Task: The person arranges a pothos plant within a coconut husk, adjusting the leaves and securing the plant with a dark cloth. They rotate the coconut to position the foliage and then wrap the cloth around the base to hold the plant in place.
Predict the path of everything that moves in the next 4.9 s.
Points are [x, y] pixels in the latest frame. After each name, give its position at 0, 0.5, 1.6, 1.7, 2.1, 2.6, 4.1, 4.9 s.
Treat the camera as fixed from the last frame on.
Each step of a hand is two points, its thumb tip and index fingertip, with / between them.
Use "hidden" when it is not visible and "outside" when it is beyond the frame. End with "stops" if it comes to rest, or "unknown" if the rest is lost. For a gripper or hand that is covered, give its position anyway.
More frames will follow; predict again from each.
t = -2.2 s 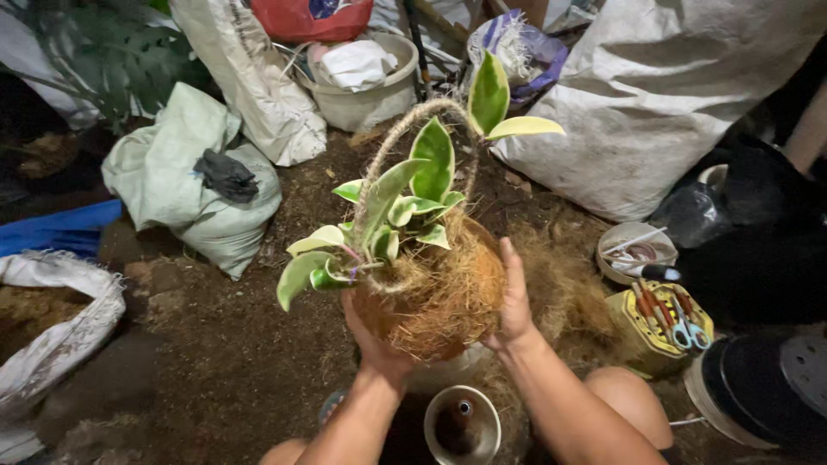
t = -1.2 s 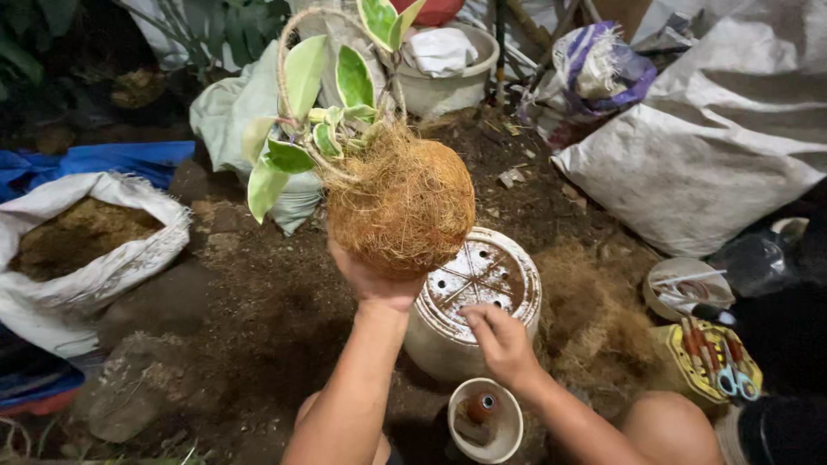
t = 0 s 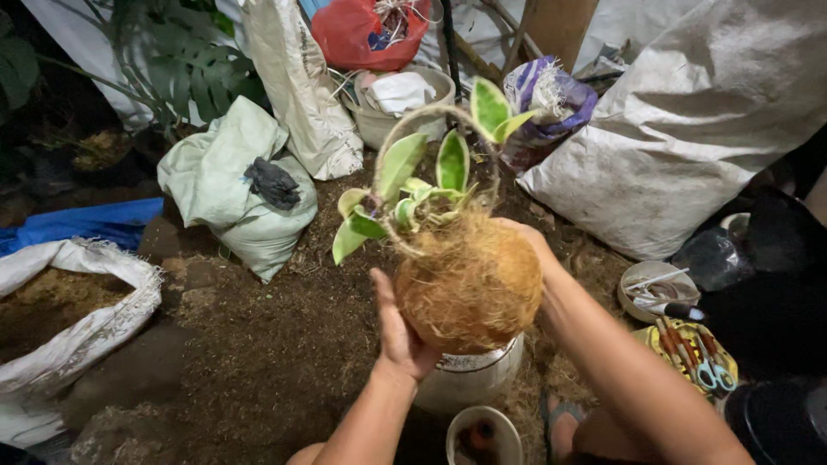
variegated plant in coconut husk ball: [465, 282] [447, 271] [436, 322] [434, 321] [431, 311] stops
left hand: [369, 273]/[433, 257] [384, 270]/[420, 255] [399, 299]/[405, 307] [400, 303]/[404, 304] [409, 298]/[408, 307] [401, 302]/[393, 310] [476, 305]/[476, 304] [479, 307]/[479, 290]
right hand: [491, 229]/[476, 228] [540, 234]/[498, 240] [686, 272]/[683, 262] [773, 323]/[769, 316] [718, 378]/[732, 360] [728, 378]/[736, 369] [494, 315]/[490, 295] [505, 311]/[493, 303]

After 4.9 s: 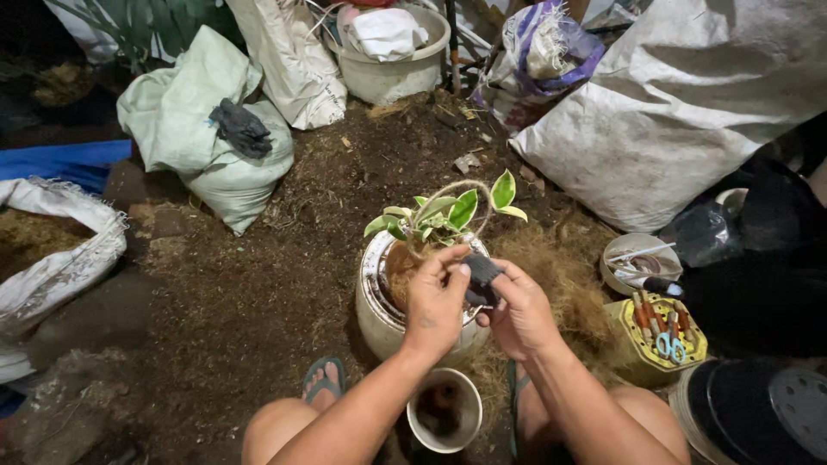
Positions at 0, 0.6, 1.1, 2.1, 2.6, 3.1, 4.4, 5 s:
small dark gray cloth: [479, 278] [472, 286] [472, 292] [492, 277] [479, 280] [505, 284] hidden [413, 279]
left hand: [465, 268]/[467, 250] [466, 272]/[466, 274] [470, 269]/[456, 255] [483, 300]/[478, 282] [478, 303]/[481, 292] [495, 315]/[475, 279] [421, 261]/[439, 254] [416, 266]/[431, 258]
right hand: [493, 273]/[481, 264] [469, 286]/[469, 267] [469, 294]/[468, 265] [486, 275]/[492, 253] [481, 289]/[482, 257] [533, 251]/[492, 247] [434, 293]/[435, 257] [425, 310]/[419, 297]

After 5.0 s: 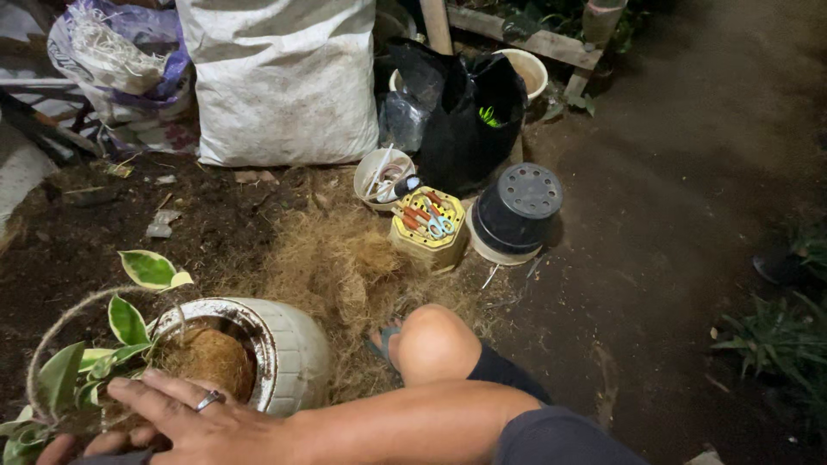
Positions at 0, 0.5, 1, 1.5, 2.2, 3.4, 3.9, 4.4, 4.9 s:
variegated plant in coconut husk ball: [200, 366] [200, 366] [200, 366] [219, 364] [209, 368] [135, 404] [33, 441] [133, 440] [201, 378]
small dark gray cloth: [119, 459] [201, 368] [227, 317] [255, 323] [215, 308] outside [165, 418] [153, 230] [178, 298]
left hand: [103, 448]/[134, 404] [185, 393]/[163, 369] [207, 412]/[206, 408] [212, 377]/[163, 374] [145, 395]/[133, 367] outside outside outside outside/[81, 435]
right hand: outside/[154, 461] [241, 435]/[194, 402] [232, 319]/[204, 295] [263, 329]/[264, 322] [201, 315]/[187, 295] outside [154, 410]/[119, 434] [146, 236]/[136, 242] [183, 415]/[169, 405]

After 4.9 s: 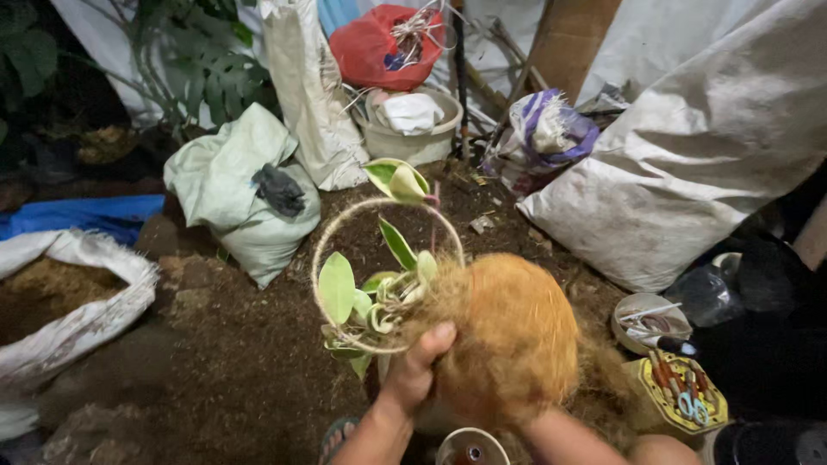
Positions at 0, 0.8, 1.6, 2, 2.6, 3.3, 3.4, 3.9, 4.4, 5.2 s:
variegated plant in coconut husk ball: [504, 336] [437, 340] [494, 376] [480, 347] [476, 360] [454, 359] [451, 358] [445, 357] [455, 360] [455, 371]
small dark gray cloth: [533, 284] [530, 391] [540, 253] hidden hidden [468, 386] [472, 390] [539, 354] [522, 328] [509, 310]
left hand: [444, 330]/[474, 308] [452, 313]/[419, 307] [467, 347]/[453, 345] [470, 325]/[450, 324] [482, 321]/[466, 325] [461, 330]/[447, 339] [458, 330]/[441, 338] [450, 330]/[433, 323] [470, 352]/[452, 333] [465, 356]/[446, 341]
right hand: [450, 347]/[447, 334] [539, 423]/[513, 385] [527, 247]/[522, 240] [392, 397]/[386, 385] outside/[388, 451] [461, 391]/[453, 391] [465, 392]/[455, 390] [533, 356]/[525, 353] [523, 337]/[518, 325] [505, 311]/[502, 304]

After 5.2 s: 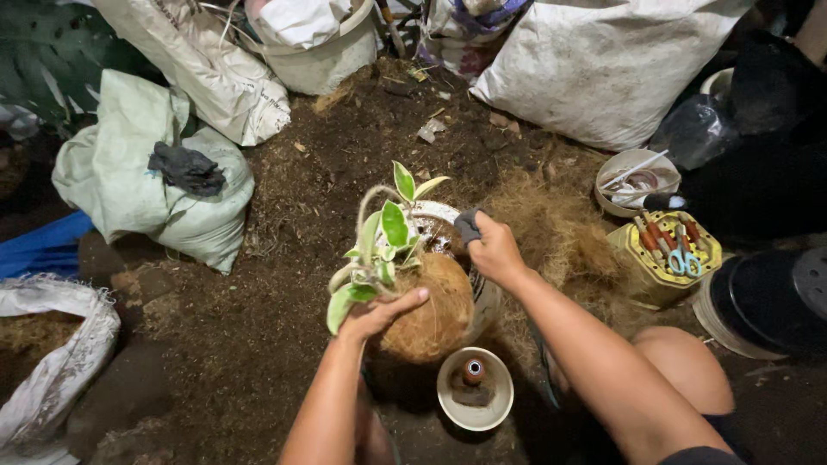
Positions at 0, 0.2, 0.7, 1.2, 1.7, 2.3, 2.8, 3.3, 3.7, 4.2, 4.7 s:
variegated plant in coconut husk ball: [423, 307] [437, 316] [455, 307] [419, 310] [427, 283] [430, 280] [451, 338] [482, 332] [425, 319] [426, 303] [491, 367]
small dark gray cloth: [468, 225] [469, 215] [444, 281] [411, 367] [414, 348] [495, 288] [513, 228] [458, 332] [417, 411] [526, 274] [530, 250]
left hand: [424, 296]/[409, 277] [421, 315]/[408, 280] [432, 304]/[402, 267] [434, 293]/[408, 260] [414, 259]/[409, 247] [402, 269]/[403, 256] [421, 349]/[412, 290] [457, 313]/[449, 306] [443, 303]/[415, 283] [403, 300]/[398, 287] [463, 385]/[388, 289]
right hand: [463, 227]/[459, 220] [462, 218]/[458, 216] [398, 341]/[385, 338] [412, 380]/[393, 374] [407, 358]/[393, 355] [483, 297]/[473, 282] [513, 239]/[496, 220] [413, 354]/[402, 338] [406, 419]/[399, 415] [511, 276]/[502, 268] [435, 299]/[431, 292]

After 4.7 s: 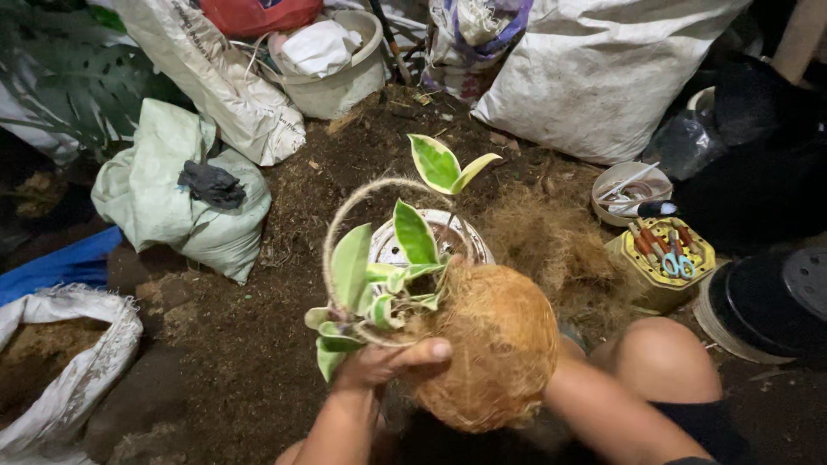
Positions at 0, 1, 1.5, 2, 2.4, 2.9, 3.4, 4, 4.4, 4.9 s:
variegated plant in coconut husk ball: [485, 346] [442, 330] [408, 288] [429, 328] [416, 319] [417, 331] [383, 290] [400, 332] [368, 349] [380, 312]
small dark gray cloth: [522, 249] [529, 212] [431, 379] [445, 217] [442, 219] [439, 221] [425, 410] [432, 338] [437, 282] [416, 422]
left hand: [460, 366]/[392, 276] [398, 310]/[404, 301] [396, 301]/[374, 266] [391, 308]/[406, 311] [388, 324]/[397, 336] [410, 356]/[401, 316] [358, 287]/[329, 258] [374, 315]/[348, 262] [383, 337]/[368, 276] [373, 291]/[375, 284]
right hand: [438, 302]/[434, 296] [518, 213]/[512, 209] [439, 388]/[427, 374] [441, 228]/[432, 225] [414, 365]/[406, 347] [430, 230]/[421, 222] [439, 416]/[430, 403] [414, 333]/[395, 327] [460, 288]/[426, 273] [439, 429]/[432, 417]

